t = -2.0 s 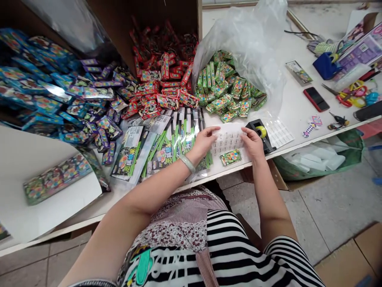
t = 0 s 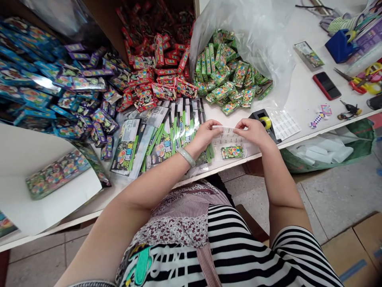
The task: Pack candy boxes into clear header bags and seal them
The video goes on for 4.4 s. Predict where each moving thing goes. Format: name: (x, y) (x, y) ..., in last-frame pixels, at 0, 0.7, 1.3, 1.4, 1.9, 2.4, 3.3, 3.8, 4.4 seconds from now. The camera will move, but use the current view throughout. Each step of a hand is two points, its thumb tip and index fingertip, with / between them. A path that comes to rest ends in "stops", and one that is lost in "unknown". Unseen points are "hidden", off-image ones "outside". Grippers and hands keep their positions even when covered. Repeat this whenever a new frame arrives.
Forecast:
green candy box: (232, 151) (232, 151) (232, 151) (232, 151) (232, 151) (229, 152) (228, 140) (221, 147) (221, 147)
clear header bag with printed card: (125, 146) (125, 146) (125, 146) (125, 146) (125, 146) (125, 146) (125, 146) (134, 148) (139, 146)
left hand: (224, 130)/(221, 128) (222, 130)/(218, 131) (219, 128)/(217, 126) (218, 128)/(218, 123) (216, 126)/(219, 120) (215, 129)/(218, 122) (215, 130)/(220, 121) (135, 157)/(126, 147) (148, 163)/(128, 149)
right hand: (233, 131)/(236, 131) (232, 129)/(237, 128) (235, 130)/(234, 122) (235, 129)/(233, 119) (238, 127)/(235, 113) (229, 158)/(225, 148) (229, 145)/(228, 133) (140, 141)/(137, 133) (138, 142)/(138, 130)

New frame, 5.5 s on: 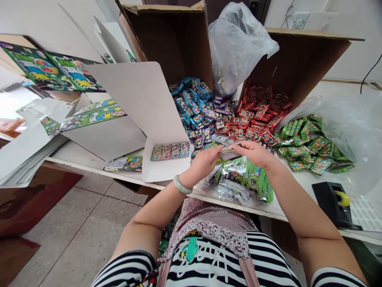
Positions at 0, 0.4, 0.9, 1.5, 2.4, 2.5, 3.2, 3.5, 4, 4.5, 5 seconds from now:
clear header bag with printed card: (229, 152) (220, 153) (226, 170) (233, 194) (232, 195) (230, 196) (225, 194) (228, 193) (227, 193) (228, 194) (229, 196)
left hand: (218, 154)/(223, 147) (215, 148)/(216, 145) (217, 165)/(218, 156) (228, 177)/(229, 171) (232, 174)/(228, 176) (230, 177)/(228, 179) (226, 172)/(223, 170) (228, 171)/(228, 169) (227, 171)/(226, 169) (230, 173)/(226, 171) (230, 174)/(228, 176)
right hand: (231, 148)/(227, 149) (224, 159)/(225, 156) (232, 173)/(236, 176) (245, 180)/(245, 178) (239, 176)/(242, 178) (240, 180)/(241, 182) (281, 176)/(276, 170) (309, 183)/(304, 178) (307, 183)/(307, 176) (314, 189)/(310, 189) (233, 171)/(233, 174)

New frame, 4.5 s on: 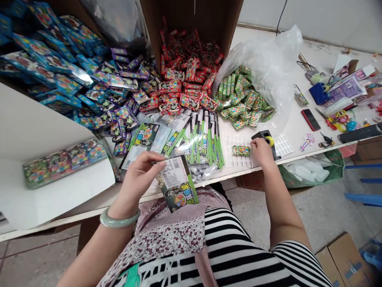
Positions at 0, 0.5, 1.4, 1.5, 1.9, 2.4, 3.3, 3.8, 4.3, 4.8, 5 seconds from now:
clear header bag with printed card: (176, 183) (168, 190) (172, 188) (175, 186) (152, 150) (161, 153) (155, 162) (169, 152) (169, 158) (169, 159) (167, 156)
green candy box: hidden hidden hidden hidden (236, 123) (228, 120) (189, 155) (196, 146) (193, 153) (196, 152) (193, 144)
left hand: (165, 162)/(161, 160) (163, 165)/(162, 168) (170, 167)/(165, 159) (164, 163)/(164, 159) (123, 149)/(116, 147) (142, 156)/(130, 146) (176, 160)/(174, 141) (167, 170)/(162, 135) (167, 176)/(160, 141) (168, 179)/(165, 145) (166, 177)/(159, 143)
right hand: (252, 143)/(250, 143) (163, 161)/(165, 165) (162, 165)/(165, 164) (175, 157)/(173, 160) (235, 115)/(245, 103) (225, 130)/(230, 114) (192, 164)/(179, 141) (197, 161)/(188, 140) (198, 165)/(182, 145) (198, 161)/(183, 145) (195, 156)/(183, 133)

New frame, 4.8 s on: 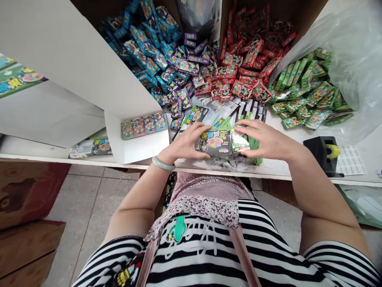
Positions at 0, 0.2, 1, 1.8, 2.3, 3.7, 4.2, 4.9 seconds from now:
clear header bag with printed card: (215, 141) (213, 137) (210, 135) (210, 142) (214, 136) (208, 140) (211, 140) (195, 130)
green candy box: (241, 140) (241, 132) (242, 132) (234, 141) hidden hidden hidden hidden
red candy box: hidden hidden hidden hidden hidden (233, 137) (232, 142) (215, 129)
left hand: (210, 159)/(214, 127) (209, 156)/(209, 125) (207, 154)/(204, 121) (209, 159)/(209, 127) (211, 153)/(207, 123) (210, 156)/(205, 124) (211, 157)/(208, 126) (205, 150)/(196, 121)
right hand: (242, 150)/(231, 131) (241, 144)/(236, 119) (239, 145)/(236, 120) (237, 151)/(226, 129) (233, 135)/(226, 125) (234, 137)/(236, 128) (231, 138)/(231, 129) (222, 129)/(219, 128)

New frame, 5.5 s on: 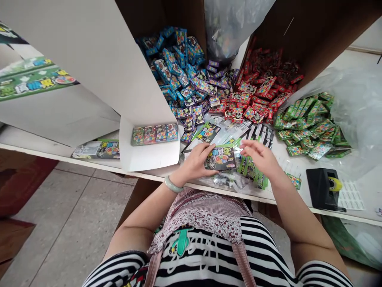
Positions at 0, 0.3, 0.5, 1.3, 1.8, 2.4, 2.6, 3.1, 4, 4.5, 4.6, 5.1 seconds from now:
clear header bag with printed card: (223, 158) (214, 154) (208, 147) (216, 162) (216, 162) (216, 162) (216, 162) (216, 162) (216, 162) (226, 155) (228, 156) (229, 161)
purple candy box: hidden hidden (215, 102) (235, 148) (234, 149) (232, 153) (232, 153) (232, 156) (230, 155) (248, 147) (248, 148) (249, 159)
left hand: (218, 171)/(217, 144) (216, 173)/(210, 141) (213, 172)/(205, 139) (227, 145)/(229, 138) (230, 162)/(230, 143) (229, 167)/(227, 147) (228, 167)/(226, 148) (229, 169)/(228, 151) (227, 164)/(225, 150) (221, 169)/(222, 141) (221, 170)/(223, 141) (221, 174)/(224, 144)
right hand: (242, 148)/(238, 145) (234, 121)/(232, 119) (212, 107)/(220, 97) (244, 151)/(241, 135) (249, 144)/(246, 140) (245, 147)/(245, 146) (245, 149)/(244, 146) (244, 150)/(243, 149) (226, 168)/(232, 145) (249, 159)/(251, 137) (249, 160)/(248, 139) (252, 170)/(246, 149)

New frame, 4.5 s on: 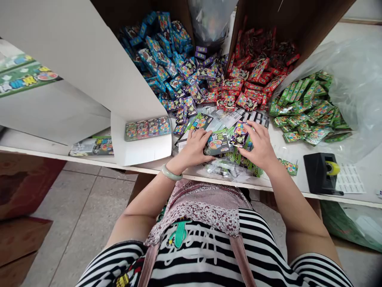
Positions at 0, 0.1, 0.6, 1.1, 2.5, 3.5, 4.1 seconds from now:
clear header bag with printed card: (215, 143) (216, 144) (215, 149) (220, 154) (160, 129) (180, 138) (212, 141)
purple candy box: (239, 135) (239, 136) (238, 146) (239, 152) hidden hidden hidden
blue candy box: hidden hidden hidden hidden hidden (224, 117) (235, 138)
left hand: (214, 159)/(213, 131) (214, 160)/(214, 131) (213, 164)/(213, 133) (215, 170)/(219, 138) (166, 162)/(176, 135) (185, 153)/(184, 129) (212, 161)/(208, 128)
right hand: (241, 147)/(241, 124) (240, 149)/(237, 127) (242, 158)/(234, 136) (242, 161)/(231, 141) (133, 60)/(135, 50) (230, 111)/(230, 106) (237, 150)/(231, 130)

